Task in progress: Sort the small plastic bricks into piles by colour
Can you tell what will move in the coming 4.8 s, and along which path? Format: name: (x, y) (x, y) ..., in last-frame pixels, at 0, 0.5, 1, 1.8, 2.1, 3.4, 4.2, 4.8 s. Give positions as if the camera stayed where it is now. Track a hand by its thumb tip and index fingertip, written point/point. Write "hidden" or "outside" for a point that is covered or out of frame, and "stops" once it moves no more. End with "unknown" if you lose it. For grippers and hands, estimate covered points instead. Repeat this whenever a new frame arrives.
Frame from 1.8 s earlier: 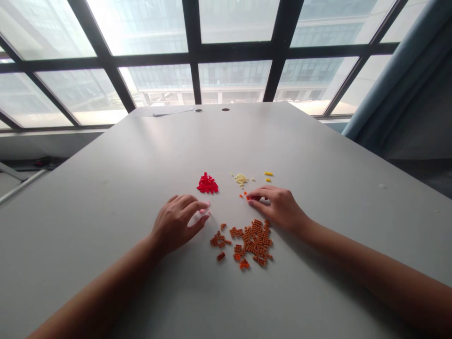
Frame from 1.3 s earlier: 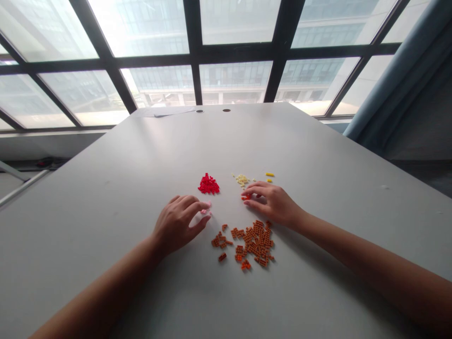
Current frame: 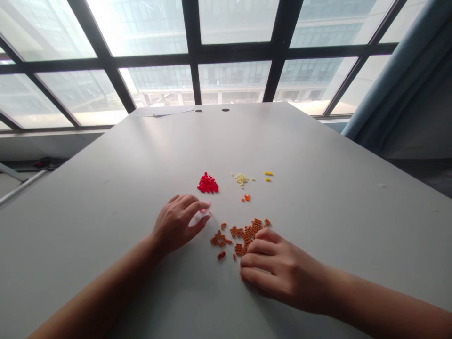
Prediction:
pile of brown bricks: (249, 234) (249, 234) (249, 234) (249, 234) (249, 234) (264, 211) hidden hidden
small orange brick: (245, 267) (249, 223) (254, 199) hidden hidden hidden hidden hidden
small orange brick: (249, 265) (249, 265) (249, 265) (251, 268) (249, 199) hidden hidden hidden
right hand: (247, 272)/(247, 280) (252, 224)/(248, 224) (255, 200)/(253, 199) (252, 260)/(252, 261) (249, 202)/(249, 202) (252, 231)/(243, 228) (259, 226)/(247, 219) (270, 201)/(259, 196)

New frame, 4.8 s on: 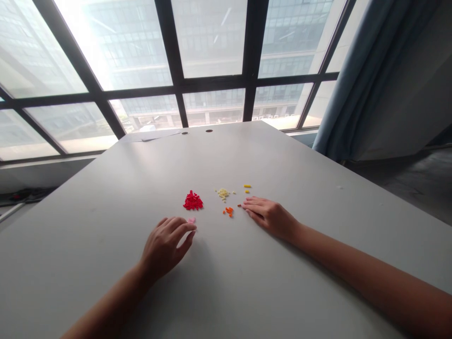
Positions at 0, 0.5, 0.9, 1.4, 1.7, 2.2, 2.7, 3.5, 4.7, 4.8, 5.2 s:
pile of brown bricks: hidden (258, 209) (259, 209) (257, 212) (257, 215) (257, 211) (259, 211) (259, 211) (259, 211) (263, 212) (281, 212)
right hand: (248, 211)/(240, 208) (265, 173)/(258, 181) (260, 175)/(255, 182) (252, 197)/(246, 201) (245, 201)/(237, 203) (256, 200)/(246, 202) (262, 193)/(253, 194) (247, 210)/(237, 205) (291, 185)/(285, 186) (274, 191)/(267, 190) (288, 204)/(280, 206)

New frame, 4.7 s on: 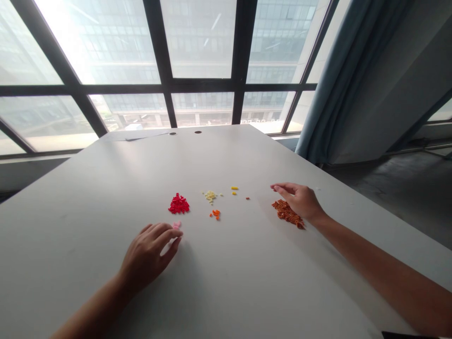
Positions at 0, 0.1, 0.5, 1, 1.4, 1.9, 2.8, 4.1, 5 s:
pair of bright yellow bricks: (234, 190) (234, 190) (234, 190) (234, 190) (234, 190) (265, 178) stops
right hand: (275, 187)/(270, 188) (260, 193)/(253, 192) (273, 205)/(265, 208) (284, 196)/(273, 196) (241, 194)/(235, 190) (265, 177)/(263, 177) (201, 203)/(195, 200) (237, 179)/(232, 180) (261, 216)/(252, 214)

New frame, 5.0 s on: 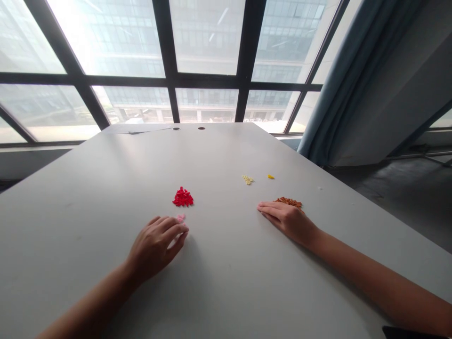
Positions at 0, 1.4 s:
left hand: (183, 232)/(187, 233) (175, 227)/(177, 231)
right hand: (264, 213)/(255, 210) (209, 184)/(202, 182)

